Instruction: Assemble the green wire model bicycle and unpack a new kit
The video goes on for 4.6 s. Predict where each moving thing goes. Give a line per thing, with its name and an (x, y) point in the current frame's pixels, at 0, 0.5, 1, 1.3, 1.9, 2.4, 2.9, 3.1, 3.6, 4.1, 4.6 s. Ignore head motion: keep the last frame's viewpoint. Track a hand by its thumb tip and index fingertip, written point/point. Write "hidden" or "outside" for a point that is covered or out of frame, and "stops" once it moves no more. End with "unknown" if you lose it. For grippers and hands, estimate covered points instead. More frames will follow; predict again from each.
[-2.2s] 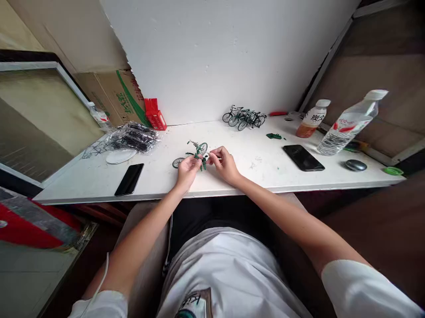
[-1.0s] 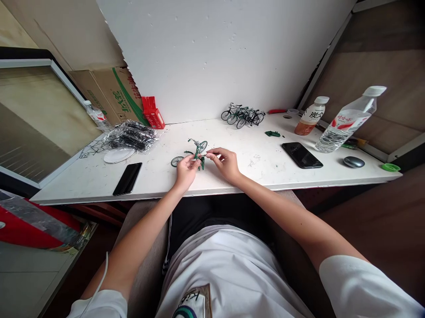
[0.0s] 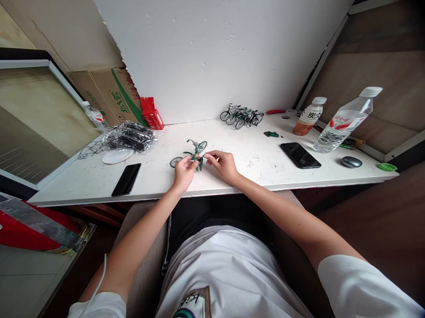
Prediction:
right hand: (205, 155)/(204, 158) (207, 153)/(204, 151) (207, 157)/(202, 152) stops

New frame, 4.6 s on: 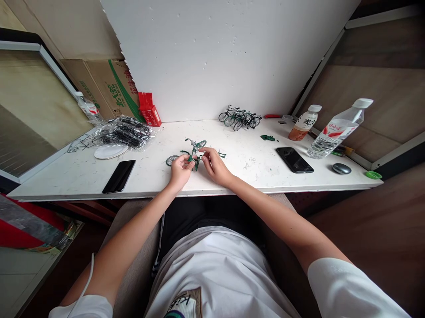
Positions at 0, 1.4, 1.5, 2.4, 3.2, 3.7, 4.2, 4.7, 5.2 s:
green model bicycle: (190, 154) (186, 154) (186, 154) (184, 154) (172, 150) stops
small black screwdriver: (201, 156) (211, 159) stops
left hand: (197, 161)/(194, 158) (196, 161)/(193, 155) (196, 161)/(193, 155) (195, 159)/(191, 154) (179, 153)/(173, 149) (180, 154)/(175, 150) stops
right hand: (203, 157)/(198, 151) (211, 160)/(210, 159) (214, 157)/(210, 155) (223, 151)/(222, 150) (200, 170)/(197, 162) (200, 169)/(198, 166) (202, 167)/(199, 164) (210, 159)/(211, 141) (208, 166)/(208, 146)

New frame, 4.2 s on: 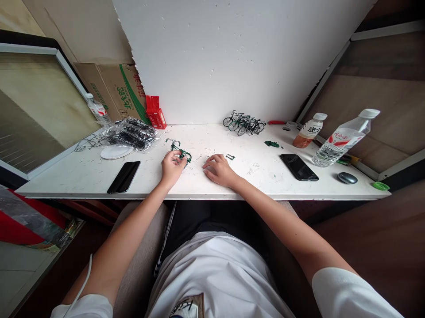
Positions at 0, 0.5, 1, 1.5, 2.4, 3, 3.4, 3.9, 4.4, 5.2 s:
left hand: (186, 158)/(182, 154) (186, 157)/(182, 154) (186, 158)/(182, 154) (186, 158)/(183, 155) (175, 154)/(172, 149) (177, 154)/(173, 150) (180, 155)/(177, 151) (184, 157)/(181, 153) (190, 160)/(188, 157) (192, 160)/(189, 157)
right hand: (206, 171)/(203, 168) (214, 163)/(215, 145) (212, 170)/(212, 150) (220, 162)/(212, 152) (205, 164)/(201, 157) (186, 176)/(185, 176) (186, 178)/(186, 179) (194, 166)/(187, 164) (197, 162)/(194, 163) (198, 159)/(197, 161)

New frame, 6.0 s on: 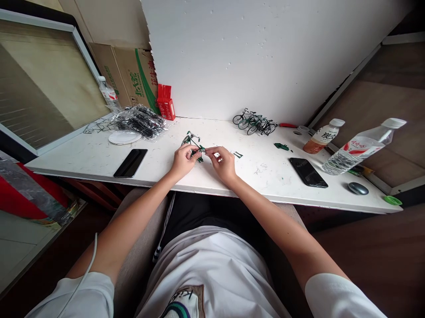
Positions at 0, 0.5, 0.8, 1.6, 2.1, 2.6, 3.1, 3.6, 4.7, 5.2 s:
green model bicycle: (193, 146) (188, 145) (184, 146) (180, 145) (180, 145) (187, 145) (193, 147) (195, 148) (199, 151) (200, 151)
curved green bicycle fender: hidden hidden hidden (193, 158) (192, 162) (203, 152) (200, 157) (200, 157) (202, 160) (201, 161)
left hand: (200, 152)/(199, 151) (195, 147)/(192, 147) (188, 141)/(185, 143) (184, 140)/(182, 142) (185, 140)/(183, 142) (194, 144)/(191, 145) (199, 149)/(197, 149) (200, 151)/(200, 151) (204, 154)/(202, 155) (204, 156)/(202, 154)
right hand: (209, 151)/(206, 155) (205, 154)/(207, 148) (200, 167)/(198, 151) (199, 149)/(194, 151) (197, 161)/(197, 161) (208, 153)/(206, 153) (203, 159)/(201, 157) stops

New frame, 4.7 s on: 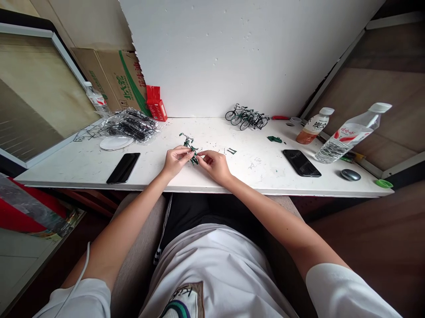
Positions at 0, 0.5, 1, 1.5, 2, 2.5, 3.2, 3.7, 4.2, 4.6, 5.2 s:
small black screwdriver: hidden hidden hidden hidden hidden hidden (216, 156) (208, 151) (200, 150) stops
left hand: (195, 153)/(194, 154) (196, 155)/(195, 154) (195, 155)/(195, 152) (196, 157)/(197, 155) (193, 156)/(195, 152) (197, 155)/(196, 150) (191, 147)/(190, 146) (191, 148)/(191, 146) (197, 152)/(198, 150) stops
right hand: (196, 157)/(197, 157) (195, 159)/(196, 158) (196, 158)/(194, 156) (197, 158)/(194, 154) (199, 159)/(192, 150) (200, 159)/(191, 151) (218, 159)/(220, 159) (215, 154)/(215, 157) (205, 153)/(203, 153) stops

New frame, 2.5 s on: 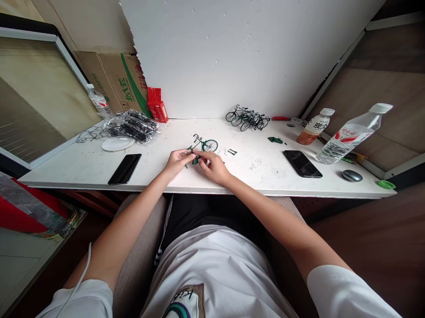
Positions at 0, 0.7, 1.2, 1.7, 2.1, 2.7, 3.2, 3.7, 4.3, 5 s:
small black screwdriver: hidden (216, 157) (208, 152) (201, 151) (202, 154) stops
left hand: (197, 156)/(196, 151) (191, 148)/(191, 147) (192, 149)/(192, 147) (197, 153)/(198, 151) stops
right hand: (200, 160)/(192, 152) (219, 160)/(220, 160) (215, 155)/(215, 158) (205, 154)/(203, 154) (205, 156)/(202, 156) (206, 154)/(204, 155) (206, 154)/(203, 154) (204, 154)/(204, 155) (208, 151)/(211, 159) (205, 154)/(207, 156)

